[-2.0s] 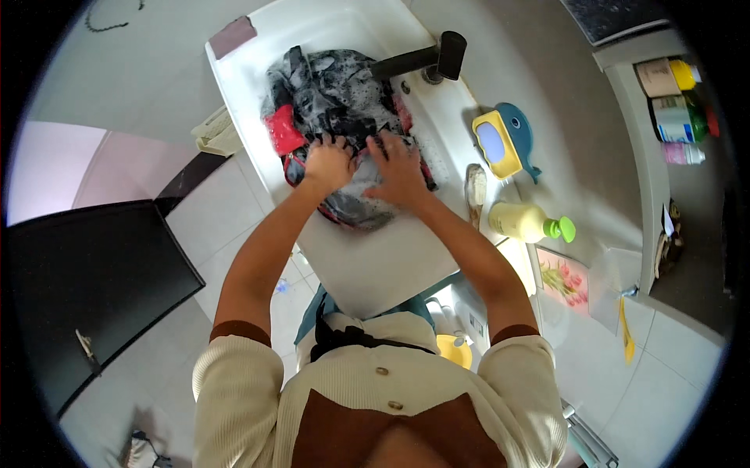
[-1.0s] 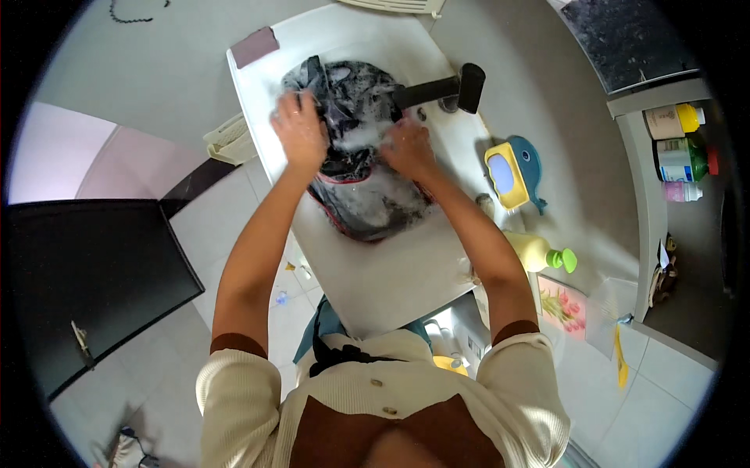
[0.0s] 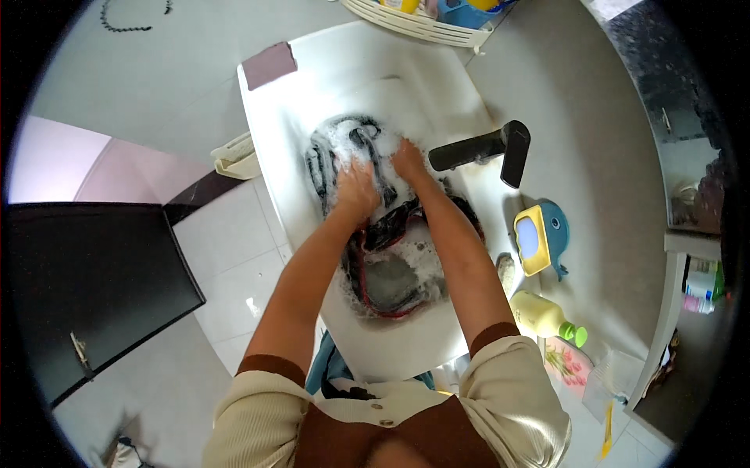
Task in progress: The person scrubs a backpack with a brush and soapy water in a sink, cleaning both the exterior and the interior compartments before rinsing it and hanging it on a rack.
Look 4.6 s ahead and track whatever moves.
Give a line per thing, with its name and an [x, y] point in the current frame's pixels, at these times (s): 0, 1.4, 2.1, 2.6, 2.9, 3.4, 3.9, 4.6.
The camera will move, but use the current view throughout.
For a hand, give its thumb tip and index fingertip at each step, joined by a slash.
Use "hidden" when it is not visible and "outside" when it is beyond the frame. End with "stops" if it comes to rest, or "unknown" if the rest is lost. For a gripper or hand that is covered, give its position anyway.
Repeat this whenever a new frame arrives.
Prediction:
black and red backpack: [384, 216] [394, 221] [382, 186] [372, 166] [374, 170] [402, 212] [370, 248] [364, 223]
left hand: [372, 190]/[366, 162] [365, 169]/[367, 150] [395, 234]/[384, 213] [389, 224]/[381, 217] [389, 199]/[375, 196] [378, 164]/[358, 145] [359, 253]/[348, 226] [326, 183]/[333, 166]
right hand: [388, 152]/[398, 133] [382, 187]/[384, 158] [398, 235]/[428, 198] [394, 212]/[407, 185] [407, 209]/[429, 172] [411, 255]/[406, 230] [325, 210]/[365, 152] [390, 271]/[405, 228]

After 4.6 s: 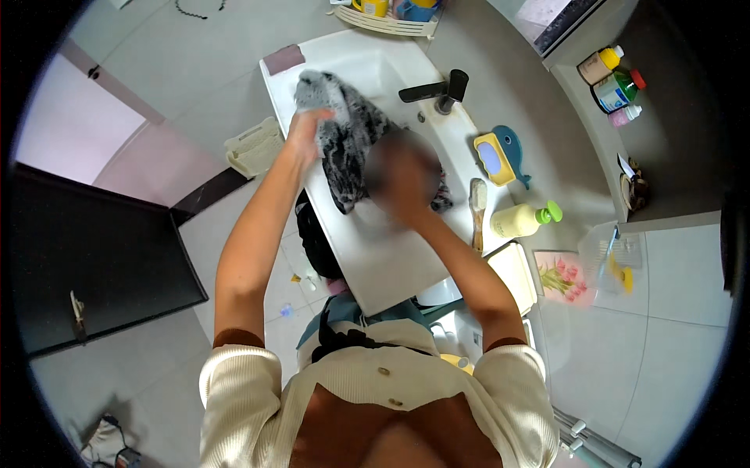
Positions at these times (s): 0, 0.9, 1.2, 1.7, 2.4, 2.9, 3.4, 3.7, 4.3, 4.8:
black and red backpack: [357, 143] [338, 173] [346, 177] [353, 175] [356, 166] [356, 161] [353, 169] [354, 169] [357, 165] [350, 175]
left hand: [331, 112]/[335, 108] [313, 171]/[309, 165] [337, 190]/[333, 190] [352, 164]/[349, 146] [346, 157]/[341, 130] [348, 197]/[346, 190] [374, 223]/[368, 213] [380, 216]/[371, 204] [370, 112]/[367, 94] [346, 142]/[339, 123]
right hand: [380, 189]/[386, 140] [378, 178]/[365, 166] [349, 171]/[353, 153] [371, 129]/[384, 117] [377, 135]/[377, 134] [378, 202]/[386, 191] [363, 175]/[375, 163] [368, 161]/[378, 168] [387, 161]/[392, 134] [357, 150]/[358, 131]

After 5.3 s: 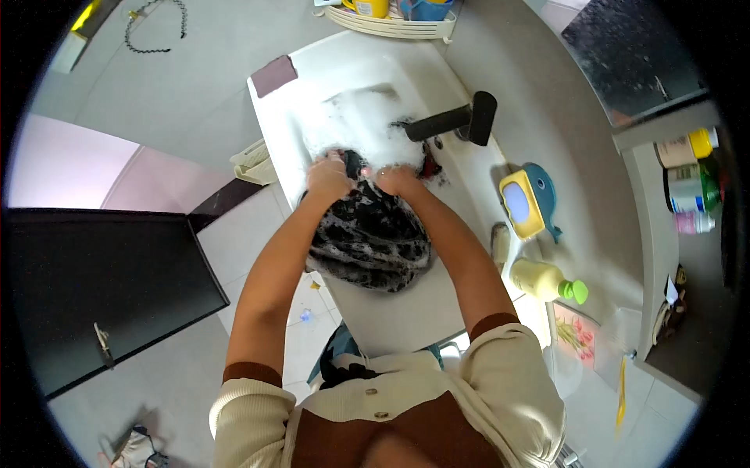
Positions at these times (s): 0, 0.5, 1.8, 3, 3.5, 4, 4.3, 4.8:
black and red backpack: [370, 222] [377, 204] [379, 181] [374, 249] [357, 304] [322, 381] [313, 443] outside
left hand: [355, 182]/[334, 152] [355, 186]/[337, 158] [396, 257]/[389, 231] [346, 222]/[314, 183] [308, 274]/[310, 257] [278, 352]/[278, 339] [287, 436]/[288, 437] outside
right hand: [371, 178]/[383, 170] [389, 204]/[402, 180] [422, 243]/[419, 221] [410, 280]/[409, 262] [414, 343]/[405, 335] [371, 414]/[367, 415] [361, 457]/[359, 463] outside

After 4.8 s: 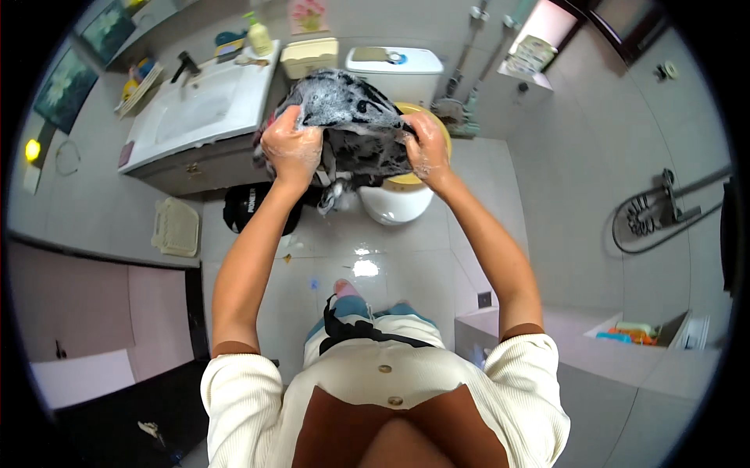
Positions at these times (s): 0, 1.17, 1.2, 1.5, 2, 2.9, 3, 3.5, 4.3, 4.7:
black and red backpack: [346, 131] [536, 215] [538, 210] [561, 216] [596, 232] [607, 227] [607, 228] [611, 229] [609, 222] [609, 222]
left hand: [306, 127]/[305, 114] [588, 189]/[597, 179] [590, 189]/[597, 180] [613, 196]/[605, 195] [651, 201]/[643, 201] [657, 204]/[659, 201] [657, 204]/[660, 201] [646, 193]/[649, 189] [556, 171]/[558, 169] [475, 171]/[475, 167]
right hand: [407, 136]/[402, 123] [599, 189]/[600, 185] [600, 187]/[601, 183] [624, 204]/[626, 201] [662, 216]/[663, 218] [672, 212]/[674, 207] [671, 213]/[675, 207] [664, 221]/[674, 219] [578, 198]/[588, 193] [507, 190]/[512, 178]

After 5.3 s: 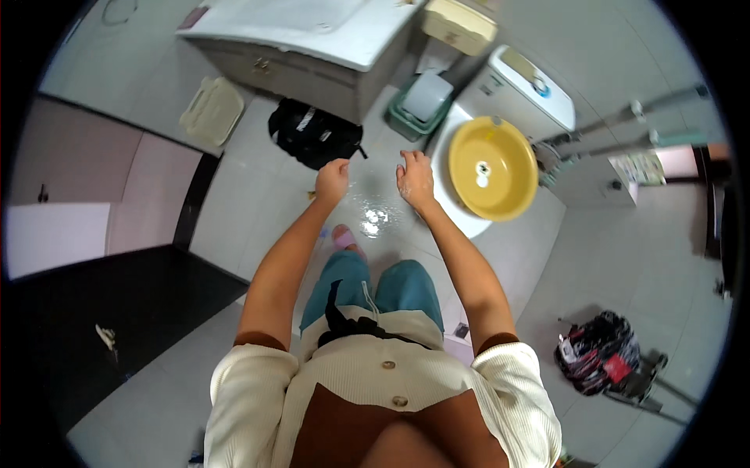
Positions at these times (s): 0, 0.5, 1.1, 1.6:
left hand: [344, 165]/[346, 161] [279, 205]/[279, 203] [296, 193]/[297, 191] [297, 179]/[296, 179]
right hand: [402, 167]/[403, 153] [340, 179]/[337, 170] [328, 168]/[327, 155] [320, 140]/[317, 134]

